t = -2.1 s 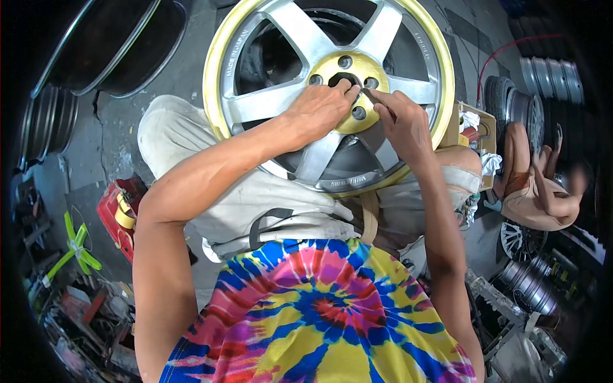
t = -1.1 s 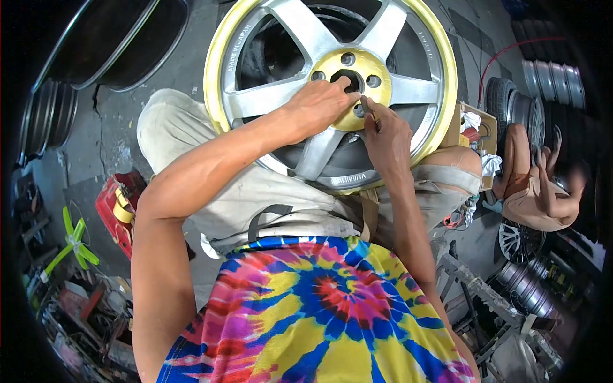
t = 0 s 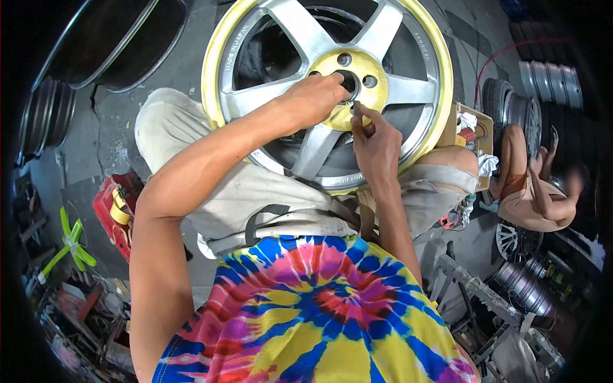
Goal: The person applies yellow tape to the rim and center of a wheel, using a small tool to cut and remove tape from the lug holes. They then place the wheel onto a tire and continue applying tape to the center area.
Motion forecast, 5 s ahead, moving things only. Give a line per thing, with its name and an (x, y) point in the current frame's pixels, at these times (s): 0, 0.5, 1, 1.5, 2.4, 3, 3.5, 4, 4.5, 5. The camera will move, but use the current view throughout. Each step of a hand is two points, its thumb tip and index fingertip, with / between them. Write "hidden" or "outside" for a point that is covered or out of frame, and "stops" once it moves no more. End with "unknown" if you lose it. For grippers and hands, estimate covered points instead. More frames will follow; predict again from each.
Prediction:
silver six-spoke wheel with yellow tape: (343, 84) (343, 84) (343, 84) (343, 84) (344, 60) (346, 51) (348, 43) (342, 46) (349, 62) (346, 67)
small metal cutting blade: (357, 110) (354, 110) (406, 113) (461, 111) hidden hidden hidden (460, 76) (453, 39) hidden
left hand: (324, 102)/(349, 94) (326, 102)/(340, 96) (331, 120)/(353, 106) (362, 15)/(350, 5) outside unknown
right hand: (358, 118)/(363, 106) (344, 118)/(353, 110) (397, 112)/(404, 97) (454, 119)/(455, 113) (440, 153)/(425, 153) unknown

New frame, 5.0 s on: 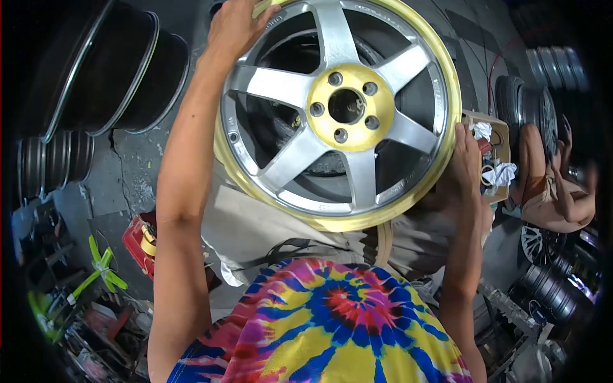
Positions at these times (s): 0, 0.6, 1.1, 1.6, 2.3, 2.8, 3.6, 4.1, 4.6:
silver six-spoke wheel with yellow tape: (347, 105) (349, 117) stops
small metal cutting blade: hidden hidden (365, 147) (353, 130) (376, 114) (366, 114) (369, 110) (377, 116) (373, 112)
left hand: (272, 9)/outside (255, 34)/(236, 30) (270, 32)/(244, 24) (266, 35)/(244, 26) (309, 43)/(300, 35) (301, 39)/(292, 34) (331, 57)/(322, 43) (362, 117)/(348, 111) (341, 80)/(327, 74)
right hand: (461, 124)/(452, 128) (464, 86)/(460, 92) (366, 156)/(368, 145) (359, 143)/(361, 132) (391, 125)/(385, 112) (384, 130)/(371, 112) (385, 121)/(375, 104) (390, 132)/(380, 112) (390, 120)/(381, 109)

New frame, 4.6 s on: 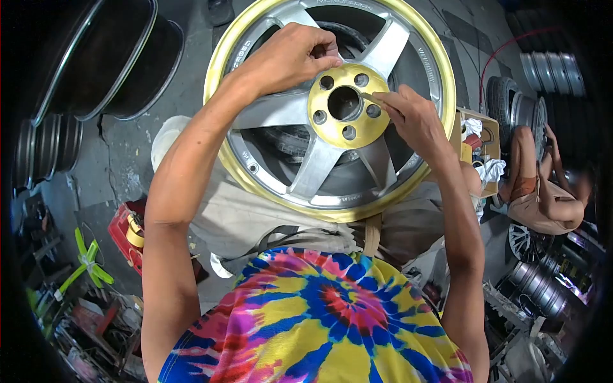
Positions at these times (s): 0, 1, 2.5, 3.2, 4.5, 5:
small metal cutting blade: (371, 98) (366, 95) (371, 109) (366, 116) (359, 126) (466, 153)
left hand: (342, 63)/(328, 57) (332, 52)/(319, 43) (324, 50)/(312, 44) (322, 50)/(310, 44) (308, 16)/(304, 5) outside
right hand: (387, 106)/(379, 96) (382, 104)/(375, 94) (381, 122)/(376, 109) (369, 127)/(369, 114) (357, 136)/(363, 132) (459, 160)/(452, 160)

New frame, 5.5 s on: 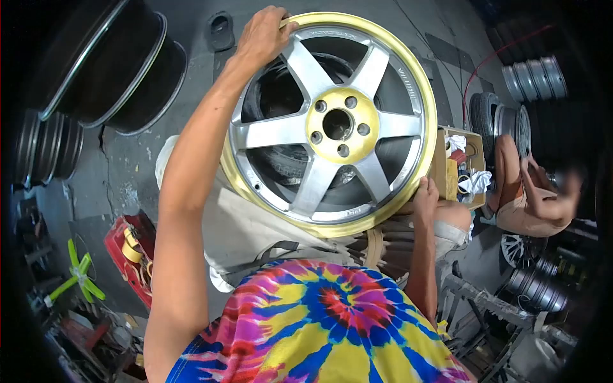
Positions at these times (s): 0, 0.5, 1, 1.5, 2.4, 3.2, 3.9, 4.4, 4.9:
silver six-spoke wheel with yellow tape: (338, 124) (334, 111) (332, 116) (331, 124) stops
small metal cutting blade: (442, 115) (428, 65) (362, 136) (336, 158) (330, 145) (331, 143) (325, 146) (328, 146) (337, 140)
left hand: (289, 25)/(281, 17) (231, 70)/(214, 78) (272, 24)/(245, 34) (271, 28)/(251, 39) stops
right hand: (425, 174)/(419, 178) (430, 76)/(429, 82) (365, 142)/(365, 131) (333, 158)/(331, 143) (333, 156)/(329, 141) (336, 155)/(332, 140) (334, 166)/(331, 150) (337, 166)/(334, 148) (342, 150)/(339, 139)

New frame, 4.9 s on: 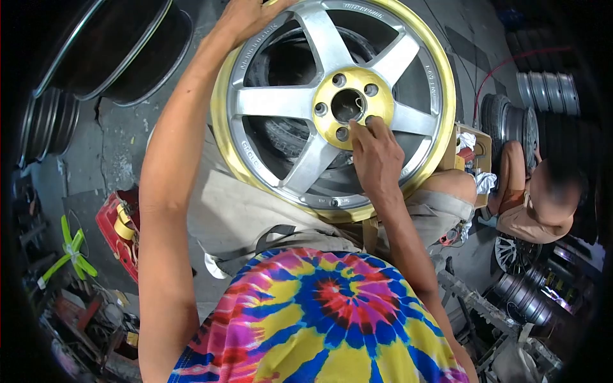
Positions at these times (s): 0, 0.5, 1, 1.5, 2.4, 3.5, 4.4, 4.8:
small metal cutting blade: (352, 124) (377, 115) (380, 116) (376, 121) (374, 121) (373, 121) (366, 128) (363, 130)
left hand: outside/(269, 7) (346, 43)/(342, 34) (381, 115)/(361, 120) (365, 116)/(357, 118) (357, 108)/(352, 105) (345, 109)/(348, 110) (347, 112)/(353, 107) (350, 112)/(355, 109)
right hand: (357, 136)/(355, 124) (387, 125)/(388, 119) (389, 129)/(386, 124) (382, 135)/(384, 121) (378, 139)/(378, 122) (381, 135)/(380, 121) (367, 142)/(370, 128) (360, 142)/(365, 131)

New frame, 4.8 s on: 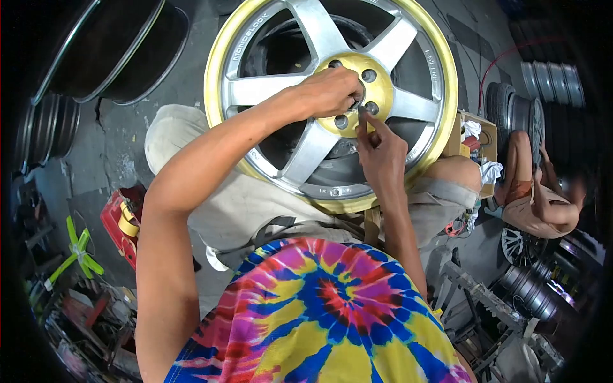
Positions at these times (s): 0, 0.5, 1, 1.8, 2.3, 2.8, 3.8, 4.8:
silver six-spoke wheel with yellow tape: (348, 94) (348, 94) (348, 94) (348, 94) (348, 94) (341, 92) (386, 63) outside
small metal cutting blade: (362, 117) (353, 120) (343, 115) (497, 142) (482, 139) (479, 145) hidden (483, 190)
left hand: (348, 100)/(354, 96) (346, 100)/(350, 98) (352, 90)/(355, 88) (298, 125)/(295, 128) (353, 198)/(348, 194) (343, 219)/(348, 198) (420, 113)/(421, 89) outside
right hand: (359, 130)/(365, 119) (346, 127)/(352, 122) (342, 124)/(349, 117) (495, 152)/(495, 139) (480, 148)/(478, 138) (477, 153)/(475, 146) (481, 158)/(481, 150) (478, 193)/(478, 189)

